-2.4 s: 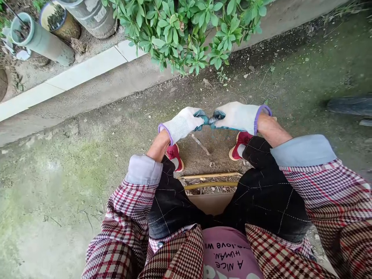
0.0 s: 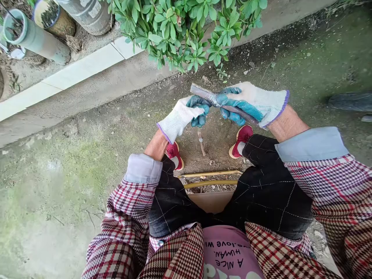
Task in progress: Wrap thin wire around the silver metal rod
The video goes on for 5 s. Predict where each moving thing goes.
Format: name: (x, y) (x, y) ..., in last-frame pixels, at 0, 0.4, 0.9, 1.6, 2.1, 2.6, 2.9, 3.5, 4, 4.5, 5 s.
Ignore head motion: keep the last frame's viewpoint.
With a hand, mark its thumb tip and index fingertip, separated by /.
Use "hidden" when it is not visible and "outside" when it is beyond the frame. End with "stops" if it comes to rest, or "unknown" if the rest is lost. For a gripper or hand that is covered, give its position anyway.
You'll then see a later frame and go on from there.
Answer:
silver-gray rod: (223, 104) (223, 101) (223, 97) (214, 139) (229, 101) (229, 107) (233, 157) (228, 271) outside (206, 270) (245, 215)
thin wire: (213, 99) (213, 96) (215, 93) (210, 140) (222, 97) (225, 102) (229, 151) (226, 257) (201, 276) outside (197, 271)
left hand: (208, 110)/(206, 111) (215, 103)/(203, 109) (208, 103)/(206, 104) (208, 110)/(204, 113) (205, 103)/(205, 104) (204, 122)/(205, 119) (197, 160)/(195, 151) (207, 258)/(199, 231) outside/(184, 265) outside outside
right hand: (213, 101)/(224, 107) (214, 95)/(223, 103) (215, 92)/(222, 100) (219, 142)/(226, 140) (225, 86)/(221, 110) (235, 93)/(223, 120) (249, 150)/(220, 166) outside/(228, 271) outside/(218, 274) outside/(210, 259) (233, 205)/(226, 192)

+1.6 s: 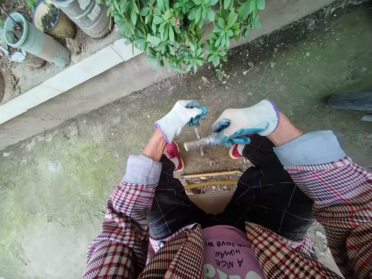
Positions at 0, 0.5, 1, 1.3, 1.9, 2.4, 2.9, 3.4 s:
silver-gray rod: (214, 139) (228, 102) (228, 108) (232, 158) (228, 273) outside (206, 271) (245, 216)
thin wire: (210, 140) (222, 98) (224, 103) (229, 152) (226, 259) (201, 278) outside (197, 272)
left hand: (207, 110)/(203, 114) (205, 103)/(204, 104) (203, 123)/(204, 119) (196, 161)/(195, 152) (207, 259)/(199, 232) outside/(184, 266) outside outside
right hand: (219, 142)/(226, 140) (225, 87)/(221, 111) (234, 93)/(222, 120) (248, 151)/(219, 166) outside/(228, 273) outside/(218, 275) outside/(210, 261) (233, 206)/(226, 193)

